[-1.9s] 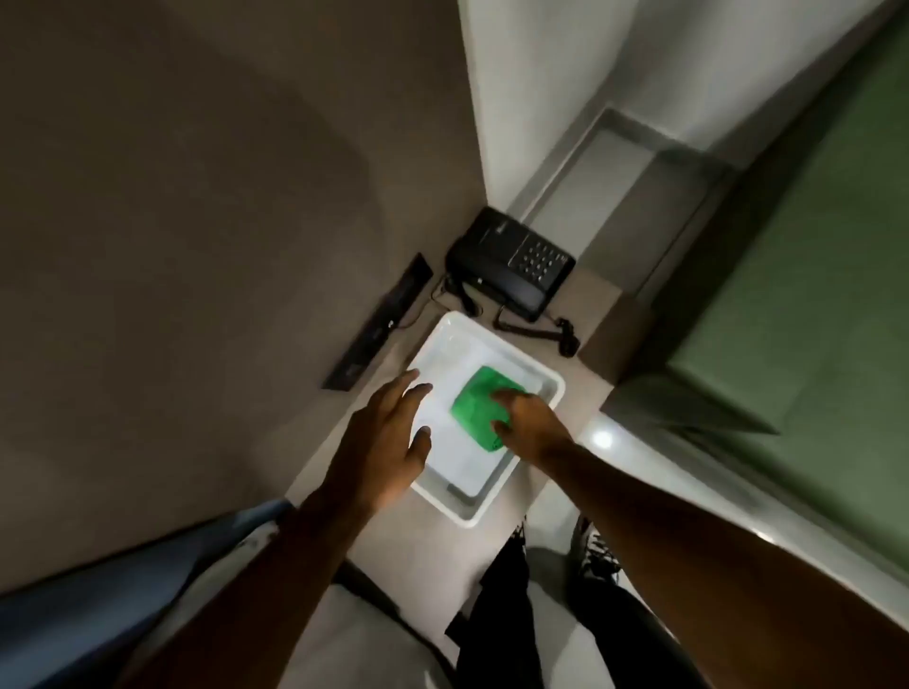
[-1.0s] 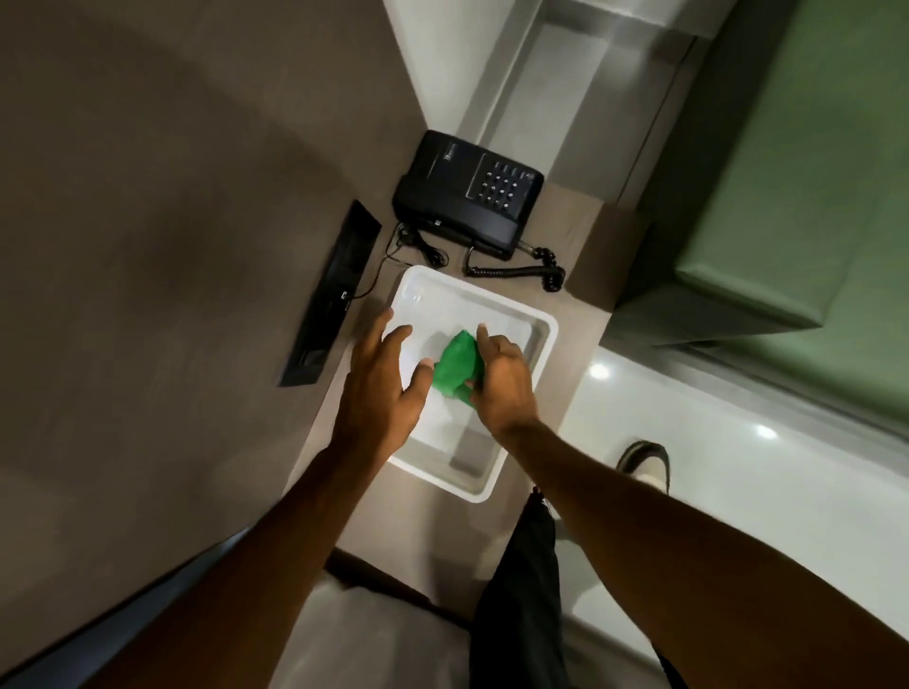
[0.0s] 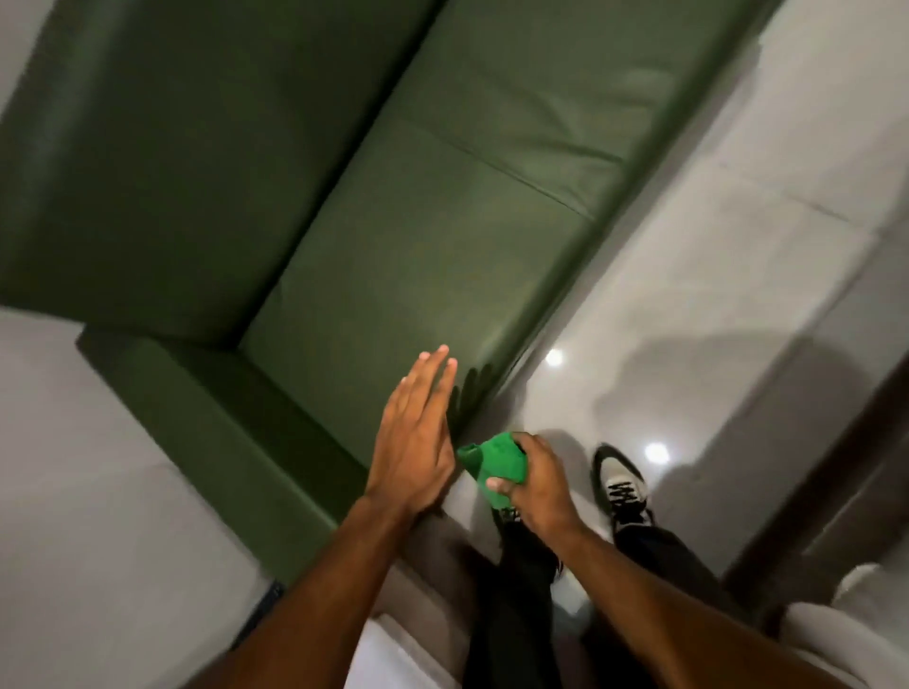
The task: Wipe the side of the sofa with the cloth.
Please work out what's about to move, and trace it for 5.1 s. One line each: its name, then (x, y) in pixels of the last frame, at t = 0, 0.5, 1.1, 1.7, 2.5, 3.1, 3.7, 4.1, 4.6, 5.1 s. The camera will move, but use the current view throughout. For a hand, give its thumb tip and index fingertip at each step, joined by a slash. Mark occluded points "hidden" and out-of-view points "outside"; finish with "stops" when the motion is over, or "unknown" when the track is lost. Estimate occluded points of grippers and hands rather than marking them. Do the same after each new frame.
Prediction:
green cloth: (496, 465) (506, 440) (503, 402) (512, 393) (521, 386) (525, 381) (534, 366) (563, 326) (588, 284) (591, 280)
left hand: (434, 426)/(448, 361) (466, 370)/(478, 331) (473, 365)/(481, 327) (497, 352)/(506, 309) (515, 341)/(525, 293) (531, 334)/(542, 284) (542, 303)/(559, 262) (546, 307)/(559, 262) (568, 284)/(584, 227) (579, 268)/(602, 205)
right hand: (485, 489)/(502, 444) (493, 451)/(515, 444) (478, 414)/(510, 397) (499, 398)/(519, 385) (501, 389)/(523, 376) (501, 398)/(526, 370) (510, 372)/(534, 354) (543, 334)/(564, 312) (564, 298)/(587, 271) (566, 293)/(589, 264)

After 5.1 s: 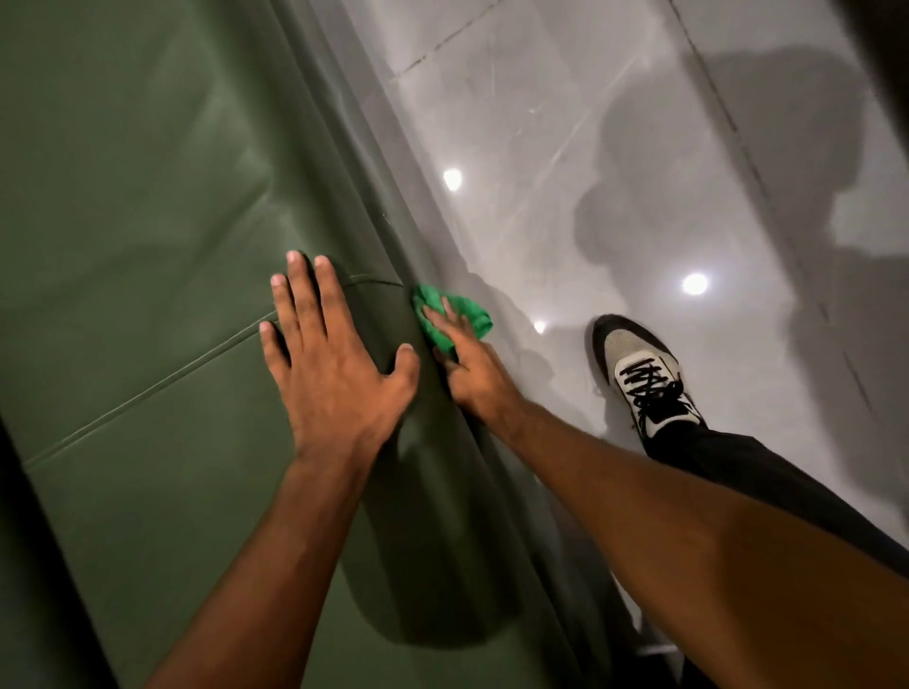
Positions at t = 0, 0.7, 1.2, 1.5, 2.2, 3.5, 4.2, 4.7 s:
green cloth: (450, 317) (420, 240) (407, 209) (425, 209) (416, 203) (341, 77) (333, 54) (343, 63)
left hand: (405, 347)/(316, 258) (354, 239)/(266, 159) (292, 114)/(205, 28) (267, 75)/outside (271, 53)/outside outside outside outside
right hand: (448, 363)/(425, 305) (400, 261)/(399, 231) (388, 235)/(387, 204) (402, 207)/(408, 201) (390, 215)/(397, 197) (328, 108)/(324, 73) (320, 85)/(317, 51) (331, 89)/(329, 59)

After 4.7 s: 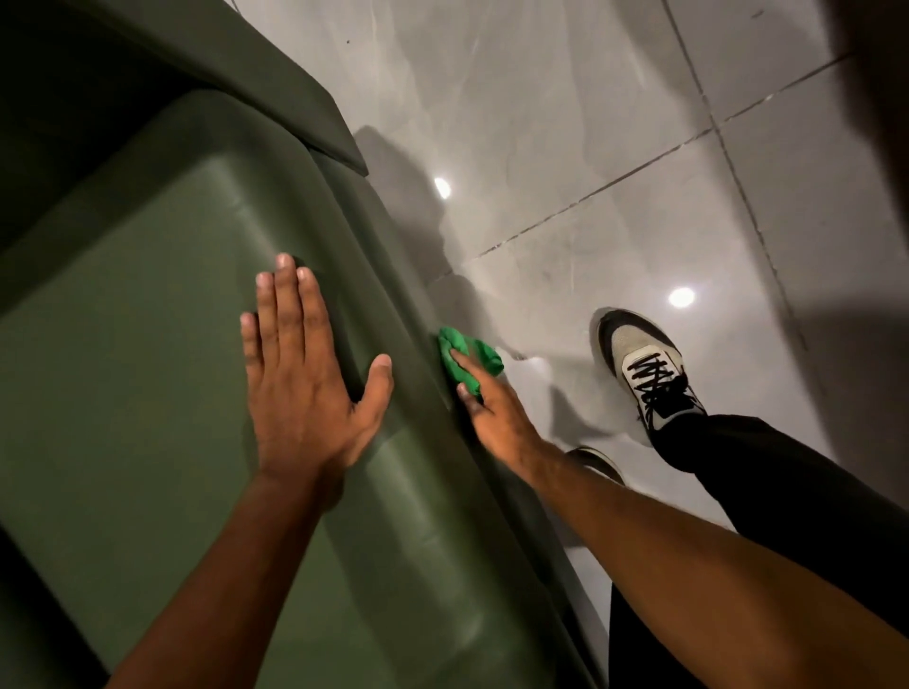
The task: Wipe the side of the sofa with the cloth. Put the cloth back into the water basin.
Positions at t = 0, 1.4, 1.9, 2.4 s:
green cloth: (467, 358) (414, 255) (529, 428) hidden
left hand: (378, 351)/(293, 272) (346, 276)/(254, 181) (374, 665)/(296, 597) unknown
right hand: (458, 390)/(451, 351) (405, 270)/(406, 243) (543, 398)/(520, 387) unknown

